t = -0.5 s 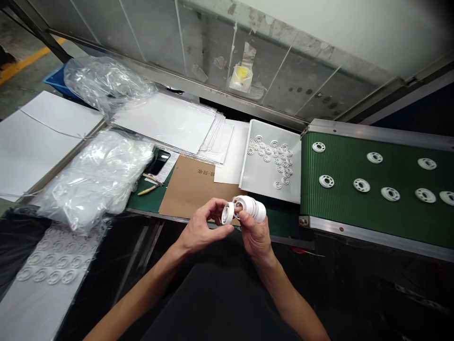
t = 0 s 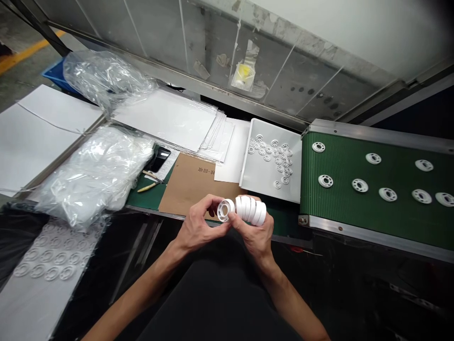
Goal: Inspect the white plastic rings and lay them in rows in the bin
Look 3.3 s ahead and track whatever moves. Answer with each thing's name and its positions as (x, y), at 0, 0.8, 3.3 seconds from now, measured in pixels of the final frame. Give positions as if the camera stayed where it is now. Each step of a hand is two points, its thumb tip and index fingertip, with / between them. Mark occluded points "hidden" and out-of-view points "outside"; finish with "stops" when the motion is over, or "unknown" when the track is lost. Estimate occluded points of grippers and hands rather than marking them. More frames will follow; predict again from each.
stack of white plastic rings: (251, 210) (254, 205) (185, 237)
white plastic ring: (226, 210) (229, 222) (65, 304)
left hand: (228, 221)/(226, 207) (233, 239)/(229, 218) (68, 290)/(64, 295)
right hand: (229, 214)/(240, 203) (238, 202)/(242, 204) (170, 249)/(187, 248)

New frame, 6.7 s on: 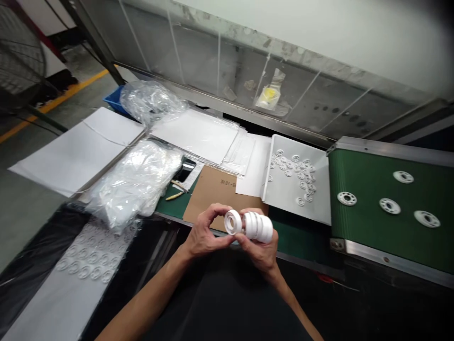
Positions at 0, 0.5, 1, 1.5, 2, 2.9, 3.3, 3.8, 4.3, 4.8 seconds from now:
stack of white plastic rings: (258, 227) (257, 230) (245, 228) (239, 230) (240, 226) (244, 231) (241, 230) (224, 228) (217, 230) (202, 231)
white plastic ring: (233, 223) (224, 228) (220, 238) (213, 234) (209, 225) (218, 234) (211, 232) (182, 236) (71, 293) (96, 303)
left hand: (235, 234)/(232, 212) (224, 229)/(226, 225) (231, 247)/(224, 225) (227, 249)/(218, 222) (215, 232)/(215, 224) (221, 251)/(220, 223) (218, 244)/(213, 220) (200, 247)/(195, 224) (87, 275)/(79, 280) (107, 287)/(101, 290)
right hand: (236, 236)/(241, 222) (235, 234)/(237, 227) (232, 232)/(231, 225) (228, 234)/(227, 228) (226, 231)/(226, 227) (227, 240)/(229, 237) (224, 238)/(226, 237) (208, 235)/(212, 224) (200, 237)/(212, 230) (185, 240)/(200, 233)

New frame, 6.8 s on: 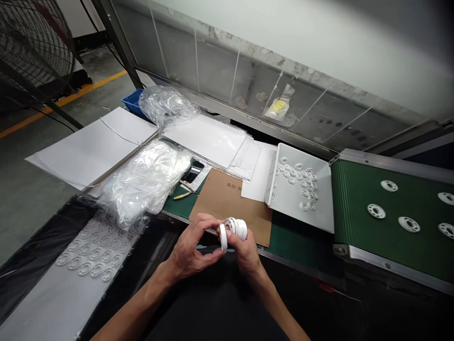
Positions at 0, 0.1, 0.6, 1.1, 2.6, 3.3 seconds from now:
stack of white plastic rings: (237, 229) (238, 230) (248, 230) (251, 231) (254, 222) (238, 222)
white plastic ring: (223, 238) (227, 238) (238, 234) (238, 231) (232, 222) (205, 226)
left hand: (220, 243)/(223, 227) (223, 243)/(224, 228) (238, 247)/(229, 224) (240, 240)/(228, 229) (230, 234)/(228, 217) (217, 244)/(210, 224)
right hand: (224, 231)/(219, 229) (226, 231)/(221, 229) (237, 233)/(232, 229) (241, 234)/(234, 228) (238, 233)/(238, 228) (225, 230)/(223, 228)

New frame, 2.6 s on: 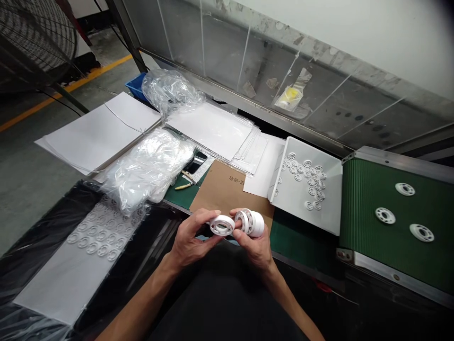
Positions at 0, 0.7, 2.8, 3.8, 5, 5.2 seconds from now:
stack of white plastic rings: (250, 223) (233, 221) (194, 234) (231, 217) (233, 224) (236, 223)
white plastic ring: (222, 225) (201, 227) (71, 258) (58, 251) stops
left hand: (224, 233)/(221, 216) (209, 242)/(204, 221) (84, 245)/(77, 246) (213, 231)/(216, 206) (207, 229)/(204, 218) (205, 230)/(206, 220)
right hand: (232, 233)/(233, 228) (218, 229)/(217, 227) (183, 235)/(190, 242) (208, 227)/(212, 222) (214, 231)/(214, 237) (217, 228)/(217, 234)

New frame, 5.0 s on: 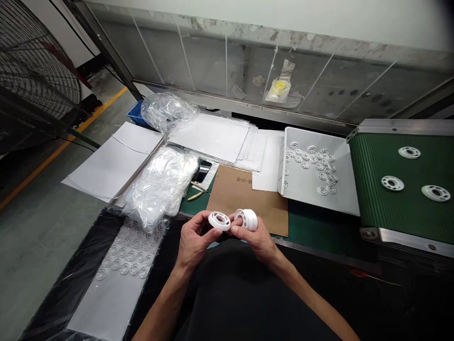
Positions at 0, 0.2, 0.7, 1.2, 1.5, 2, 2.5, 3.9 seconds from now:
stack of white plastic rings: (246, 220) (249, 218) (249, 215) (246, 214) (242, 213) (237, 209) (250, 208) (239, 217)
white plastic ring: (219, 221) (221, 222) (222, 224) (219, 225) (218, 226) (217, 228) (217, 224) (219, 234)
left hand: (223, 228)/(219, 220) (221, 229)/(221, 221) (225, 240)/(221, 218) (220, 234)/(215, 219) (217, 232)/(218, 220) (217, 232)/(219, 221) (218, 232)/(212, 216) (226, 244)/(214, 227)
right hand: (230, 229)/(231, 234) (232, 225)/(233, 231) (232, 224)/(231, 227) (230, 223)/(229, 225) (223, 222)/(224, 220) (221, 214)/(222, 219) (232, 205)/(232, 207) (225, 221)/(226, 224)

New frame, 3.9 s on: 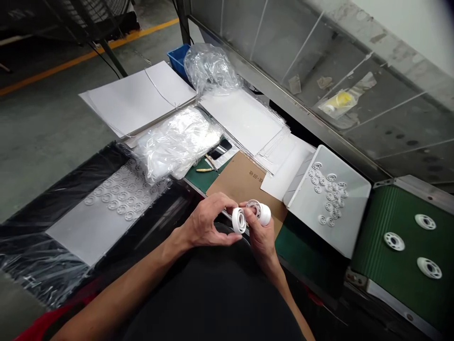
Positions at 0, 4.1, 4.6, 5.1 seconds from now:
stack of white plastic rings: (260, 212) hidden hidden (209, 224)
white plastic ring: (239, 221) (96, 213) (93, 210) hidden
left hand: (242, 233)/(238, 212) (103, 210)/(96, 208) (100, 204)/(92, 203) (185, 226)/(185, 205)

